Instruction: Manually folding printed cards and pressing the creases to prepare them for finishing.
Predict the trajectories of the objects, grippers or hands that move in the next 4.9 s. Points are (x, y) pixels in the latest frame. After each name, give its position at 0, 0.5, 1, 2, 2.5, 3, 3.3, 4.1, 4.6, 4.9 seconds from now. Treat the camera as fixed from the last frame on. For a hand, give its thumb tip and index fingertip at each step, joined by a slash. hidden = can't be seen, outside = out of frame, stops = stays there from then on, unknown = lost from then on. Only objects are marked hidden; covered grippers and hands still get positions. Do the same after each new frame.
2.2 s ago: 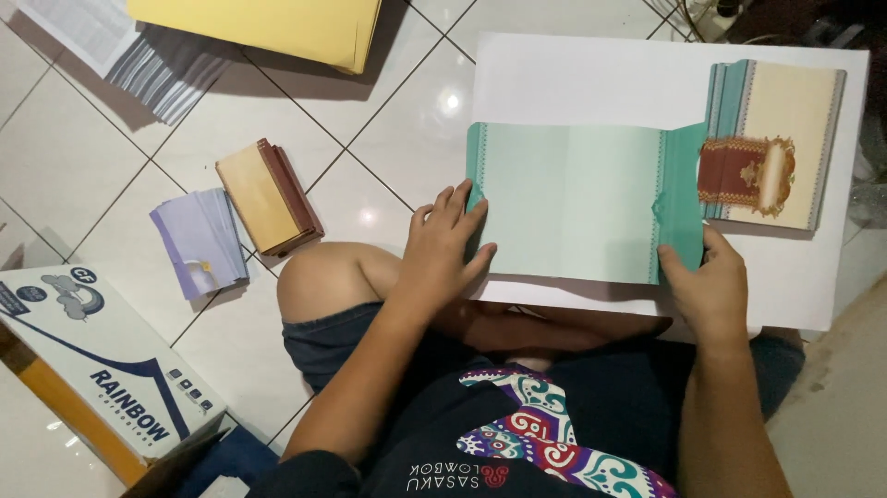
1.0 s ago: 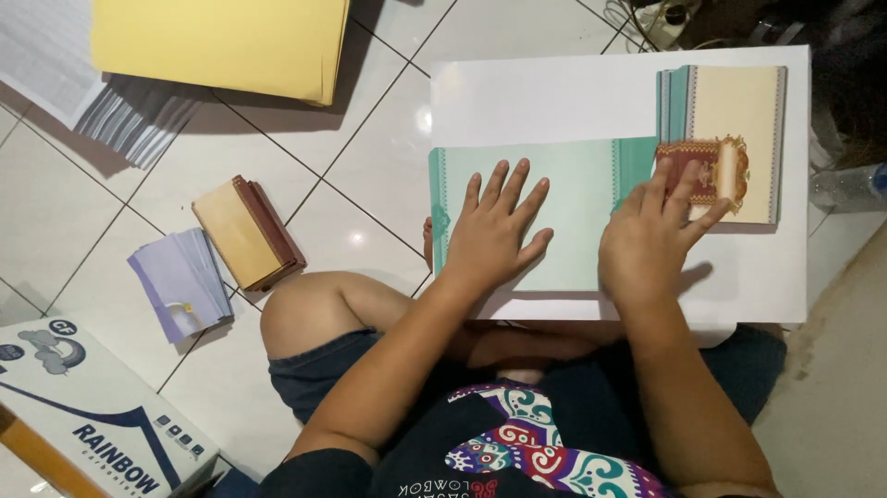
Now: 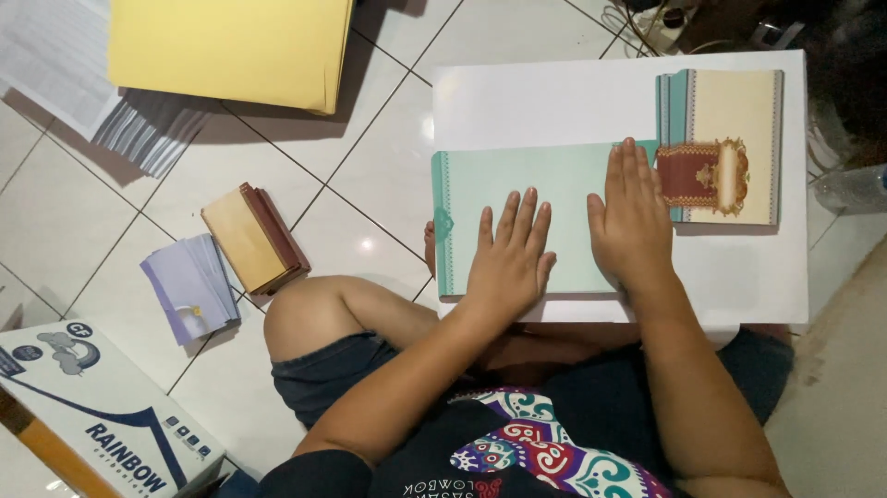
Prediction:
left hand: (552, 250)/(547, 205) (545, 209)/(536, 165) (553, 208)/(542, 164) (559, 193)/(547, 150) (553, 256)/(558, 214) (554, 199)/(542, 154) (543, 252)/(535, 205) (542, 177)/(543, 144) (547, 180)/(550, 147) (551, 179)/(550, 146)
right hand: (591, 193)/(614, 151) (594, 197)/(615, 158) (596, 198)/(615, 159) (593, 228)/(622, 188) (590, 190)/(616, 152) (593, 204)/(622, 166) (589, 204)/(622, 168) (565, 273)/(606, 220) (556, 302)/(602, 218) (548, 310)/(579, 211)

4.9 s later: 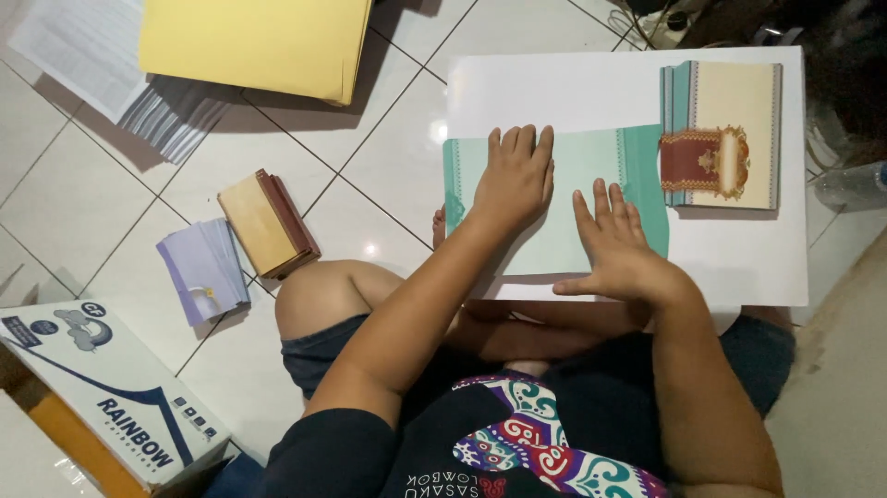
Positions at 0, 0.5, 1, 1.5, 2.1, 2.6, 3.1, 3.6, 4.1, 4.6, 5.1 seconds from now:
mint green printed folding card: (556, 202) (550, 203) (550, 203) (552, 205) (548, 204) (548, 202) (471, 163) (471, 163) (471, 163) hidden hidden
mint green printed folding card: (726, 136) (726, 136) (726, 136) (725, 134) (723, 130) (722, 127) (792, 159) (600, 230) (572, 197) (559, 203) (556, 208)
left hand: (550, 159)/(550, 128) (553, 165)/(546, 131) (544, 199)/(535, 158) (544, 200)/(538, 161) (543, 200)/(538, 159) (545, 200)/(538, 158) (573, 206)/(554, 170) (517, 250)/(485, 187) (477, 242)/(456, 187) (489, 253)/(471, 199) (482, 248)/(467, 196)
right hand: (548, 290)/(579, 194) (565, 216)/(606, 176) (572, 206)/(615, 169) (677, 163)/(708, 151) (675, 165)/(712, 147) (689, 162)/(715, 156) (731, 244)/(748, 210) (665, 248)/(647, 207) (656, 230)/(665, 234) (645, 223)/(661, 221) (639, 229)/(650, 229)

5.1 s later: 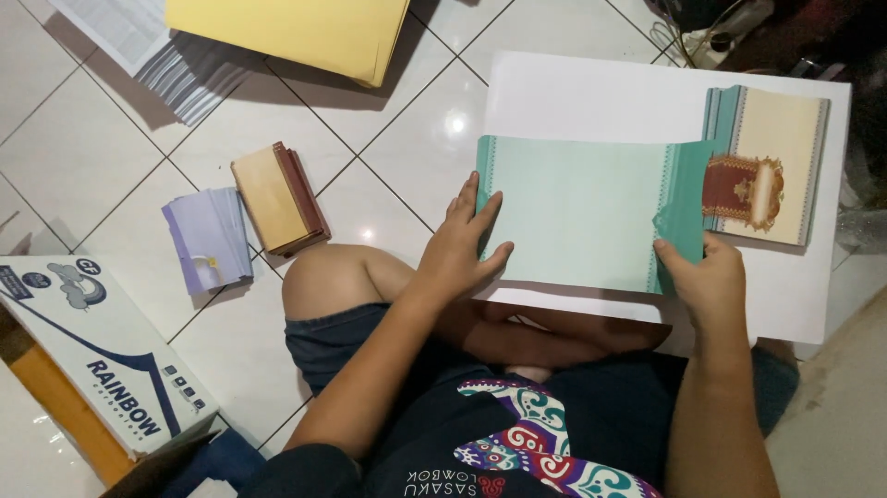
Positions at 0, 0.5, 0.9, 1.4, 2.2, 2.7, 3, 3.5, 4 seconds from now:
mint green printed folding card: (589, 216) (581, 213) (571, 214) (566, 218) (565, 212) (572, 207) (578, 203) (572, 211) (568, 209)
left hand: (507, 247)/(499, 194) (585, 213)/(584, 163) (581, 214)/(588, 169) (581, 219)/(586, 170) (596, 162)/(591, 151) (600, 190)/(586, 141) (576, 247)/(567, 201) (585, 228)/(576, 181) (580, 188)/(570, 145)
right hand: (663, 247)/(673, 249) (656, 245)/(673, 240) (642, 252)/(640, 215) (599, 194)/(645, 158) (611, 290)/(638, 232) (612, 178)/(649, 144) (617, 174)/(651, 140) (614, 176)/(646, 143) (602, 233)/(638, 199)

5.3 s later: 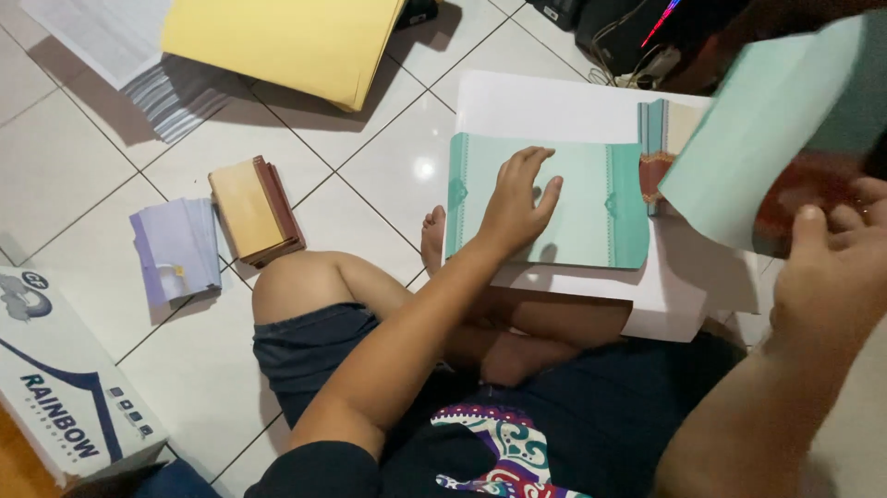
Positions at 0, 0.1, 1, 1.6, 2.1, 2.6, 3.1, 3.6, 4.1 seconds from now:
mint green printed folding card: (776, 138) (758, 131) (558, 204) (556, 204) (557, 205) (552, 207) (546, 209) (553, 205) (550, 199)
left hand: (557, 182)/(551, 154) (561, 183)/(534, 143) (486, 224)/(476, 188) (559, 208)/(554, 173) (572, 204)/(568, 163) (565, 197)/(564, 158) (551, 165)/(548, 152) (536, 149)/(551, 135) (565, 200)/(551, 162)
right hand: (815, 212)/(865, 178) (811, 223)/(814, 199) (633, 237)/(648, 226) (633, 242)/(643, 235) (649, 248)/(671, 219) (593, 184)/(619, 154) (587, 282)/(612, 214) (568, 187)/(597, 157) (581, 173)/(611, 147)

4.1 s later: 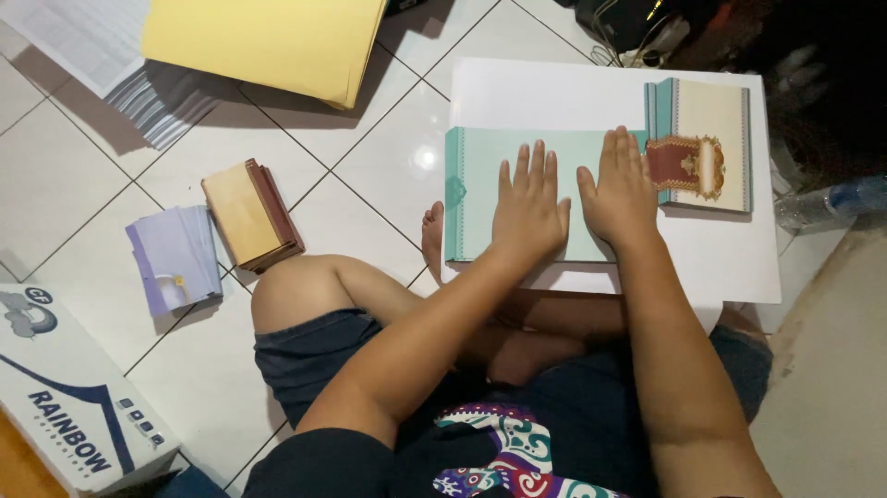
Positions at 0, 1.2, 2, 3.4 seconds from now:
mint green printed folding card: (703, 145) (710, 142) (739, 136) (567, 189)
left hand: (565, 197)/(550, 158) (577, 201)/(570, 165) (568, 188)/(523, 134) (586, 196)/(580, 149)
right hand: (582, 167)/(612, 137) (664, 156)/(708, 144) (813, 220)/(819, 212) (652, 221)/(672, 200)

